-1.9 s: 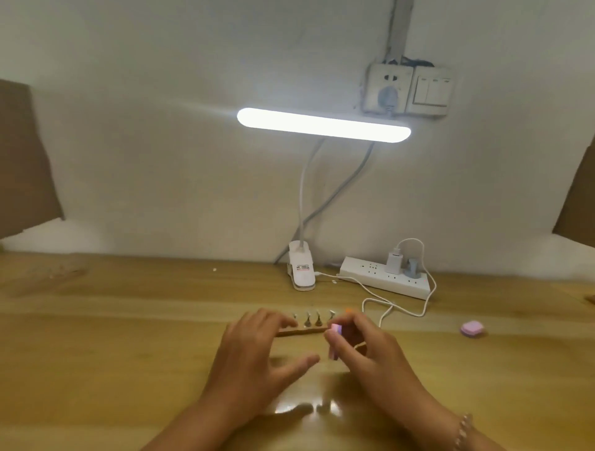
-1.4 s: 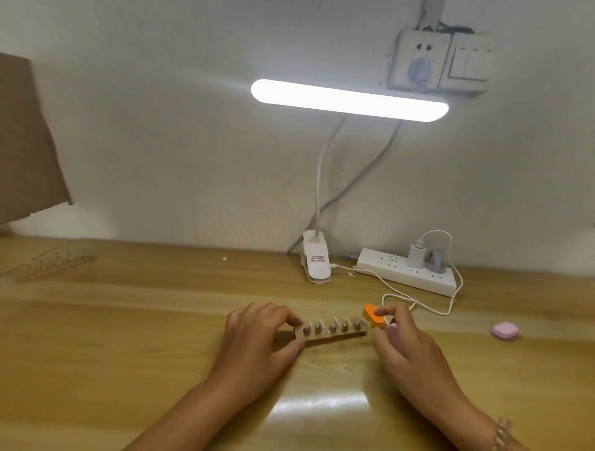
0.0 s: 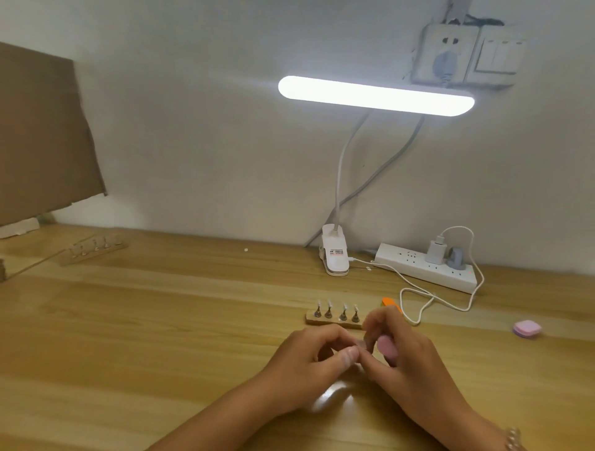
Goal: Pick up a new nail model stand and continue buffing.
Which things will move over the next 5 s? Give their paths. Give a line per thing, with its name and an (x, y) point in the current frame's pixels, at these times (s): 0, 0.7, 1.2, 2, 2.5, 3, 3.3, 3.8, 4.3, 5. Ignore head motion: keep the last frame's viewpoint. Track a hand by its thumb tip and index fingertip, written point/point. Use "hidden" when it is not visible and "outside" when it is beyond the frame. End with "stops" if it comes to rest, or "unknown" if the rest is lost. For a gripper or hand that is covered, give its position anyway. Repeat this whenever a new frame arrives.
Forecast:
pink and purple oblong nail buffer: (387, 348) (390, 342) (390, 348) (393, 342) (379, 334) (354, 339) (351, 345) (353, 343) (354, 345) (372, 317)
metal nail model stand: (355, 350) (352, 355) (351, 354) (347, 348) (353, 349) (341, 342) (338, 344) (339, 346) (340, 347) (351, 347)
left hand: (353, 348)/(363, 347) (357, 359)/(360, 356) (355, 354)/(358, 357) (350, 351)/(352, 351) (350, 346)/(362, 351) (342, 338)/(356, 340) (342, 341)/(356, 344) (344, 349)/(362, 347) (343, 343)/(357, 348) (349, 344)/(359, 352)
right hand: (354, 353)/(366, 339) (351, 349)/(365, 337) (348, 354)/(356, 347) (364, 333)/(372, 327) (364, 342)/(359, 319) (354, 351)/(348, 303) (344, 365)/(346, 331) (342, 357)/(349, 330) (349, 360)/(353, 335) (371, 331)/(370, 309)

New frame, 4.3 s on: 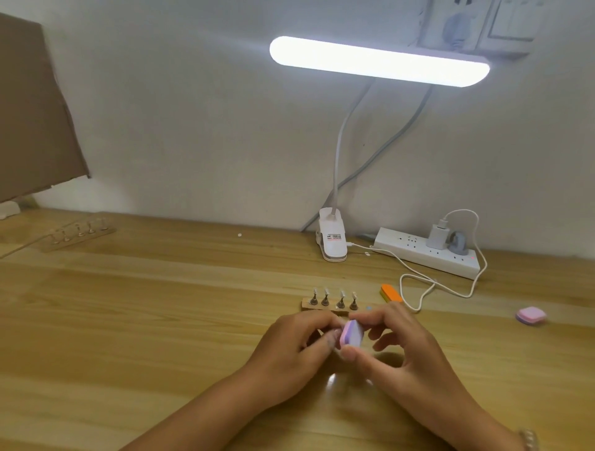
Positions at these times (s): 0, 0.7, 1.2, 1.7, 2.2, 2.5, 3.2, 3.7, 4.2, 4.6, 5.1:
pink and purple oblong nail buffer: (351, 336) (372, 306) (356, 324) (352, 325) (355, 321) (376, 320) (419, 390) (382, 359) (357, 315) (353, 308) (355, 320)
metal nail model stand: (337, 338) (349, 337) (342, 337) (339, 332) (335, 328) (343, 337) (340, 348) stops
clear artificial nail tip: hidden (351, 329) hidden hidden hidden hidden hidden (352, 340) (344, 324) (338, 312) (344, 311)
left hand: (340, 333)/(355, 338) (347, 335)/(357, 342) (344, 333)/(352, 343) (341, 322)/(341, 349) (333, 326)/(339, 347) (344, 330)/(351, 346) (337, 338)/(340, 330) (345, 332)/(347, 342) (351, 324)/(358, 329) (342, 308)/(351, 312) (341, 305)/(345, 327)
right hand: (346, 353)/(350, 325) (371, 322)/(369, 298) (348, 342)/(354, 319) (346, 343)/(349, 312) (358, 331)/(351, 315) (369, 331)/(381, 317) (395, 422)/(400, 408) (354, 350)/(363, 348) (356, 326)/(346, 289) (356, 325)/(346, 285) (342, 341)/(359, 314)

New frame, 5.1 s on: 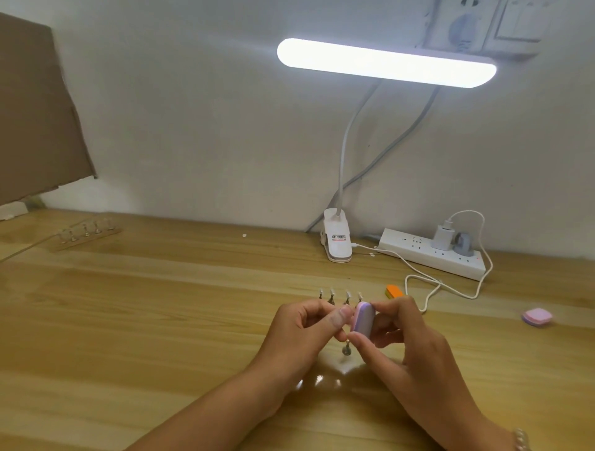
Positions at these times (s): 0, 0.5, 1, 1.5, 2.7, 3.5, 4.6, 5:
pink and purple oblong nail buffer: (363, 320) (370, 314) (366, 316) (360, 324) (385, 349) (380, 359) stops
clear artificial nail tip: (351, 312) (358, 317) (355, 316) (351, 314) (356, 322) (367, 317) (350, 345) (349, 345)
left hand: (348, 305)/(352, 327) (356, 316)/(374, 325) (354, 315)/(363, 316) (350, 312)/(358, 321) (358, 324)/(359, 339) (350, 342)/(355, 332) (351, 355)/(348, 356) (354, 355)/(347, 356)
right hand: (349, 341)/(366, 314) (355, 333)/(375, 310) (354, 336)/(370, 305) (345, 343)/(362, 316) (357, 340)/(357, 320) (367, 333)/(366, 318) (349, 358)/(349, 353) (344, 361)/(346, 353)

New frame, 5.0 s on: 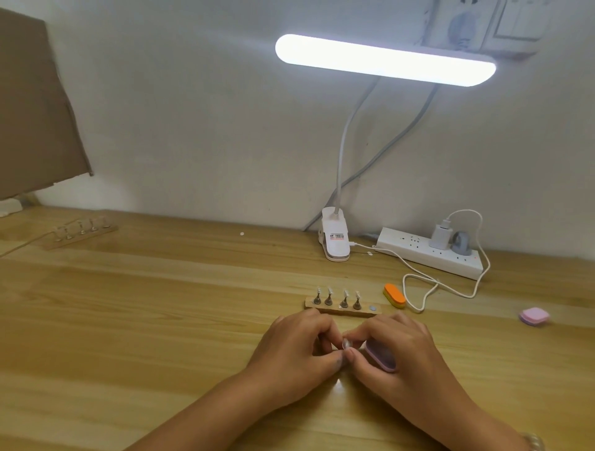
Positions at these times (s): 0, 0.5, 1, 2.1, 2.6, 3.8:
wooden base for nail stands: (341, 308) (341, 308) (341, 308) (341, 308) (341, 308) (353, 321)
metal nail model stand: (343, 354) (341, 354) (343, 355) (346, 355) (352, 345) (384, 312)
metal nail model stand: (317, 299) (317, 299) (317, 299) (317, 299) (317, 299) (328, 309)
clear artificial nail tip: (346, 344) (345, 344) (347, 344) (348, 343) (352, 339) (385, 305)
left hand: (352, 354)/(344, 355) (351, 354)/(344, 354) (354, 355)/(345, 354) (357, 361)/(350, 353) (316, 336)/(329, 328) (331, 313)/(333, 311)
right hand: (342, 360)/(344, 352) (344, 358)/(347, 353) (344, 358)/(344, 347) (348, 360)/(343, 331) (341, 349)/(350, 347) (378, 316)/(385, 310)

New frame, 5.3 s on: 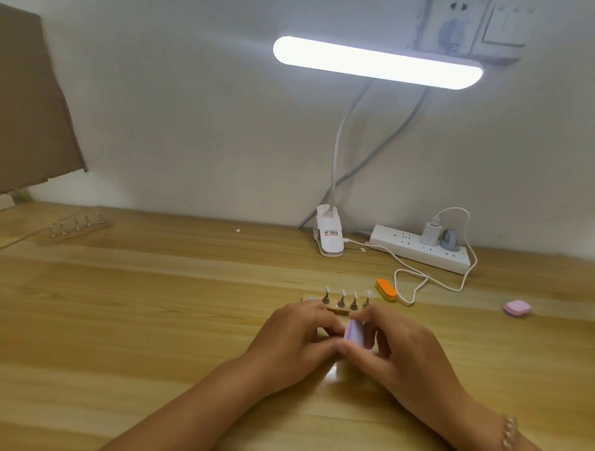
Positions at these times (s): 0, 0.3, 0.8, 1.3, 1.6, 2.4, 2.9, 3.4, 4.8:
pink and purple oblong nail buffer: (354, 334) (371, 310) (351, 319) (351, 324) (350, 323) (347, 333) (349, 330) (351, 321) (346, 327)
metal nail model stand: (338, 337) (344, 334) (338, 323) stops
left hand: (350, 341)/(349, 340) (346, 336)/(349, 336) (338, 324)/(350, 332) (337, 329)/(349, 334) (333, 323)/(342, 331) (338, 328)/(349, 332) (335, 323)/(344, 329) (337, 323)/(339, 330) (337, 324)/(341, 337)
right hand: (338, 346)/(353, 330) (364, 317)/(359, 304) (352, 333)/(348, 309) (347, 344)/(341, 317) (350, 353)/(342, 311) (332, 355)/(355, 337) (338, 344)/(356, 338) (343, 342)/(352, 327) (337, 347)/(350, 329)

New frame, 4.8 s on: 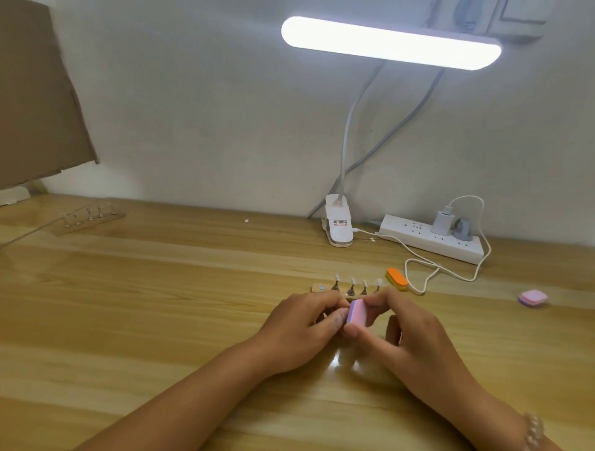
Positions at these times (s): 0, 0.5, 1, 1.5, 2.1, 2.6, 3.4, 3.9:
pink and purple oblong nail buffer: (356, 314) (359, 310) (360, 310) (365, 310) (363, 312) (368, 310) (361, 316) (360, 312)
left hand: (347, 311)/(351, 324) (348, 310)/(349, 325) (347, 311)/(352, 324) (346, 309)/(354, 321) (349, 316)/(353, 320) (358, 324)/(356, 325) (353, 322)/(361, 323) (351, 312)/(358, 318)
right hand: (347, 333)/(360, 315) (351, 324)/(361, 309) (353, 324)/(364, 314) (353, 326)/(373, 315) (349, 326)/(366, 314) (356, 318)/(373, 316) (350, 326)/(363, 315) (353, 322)/(364, 311)

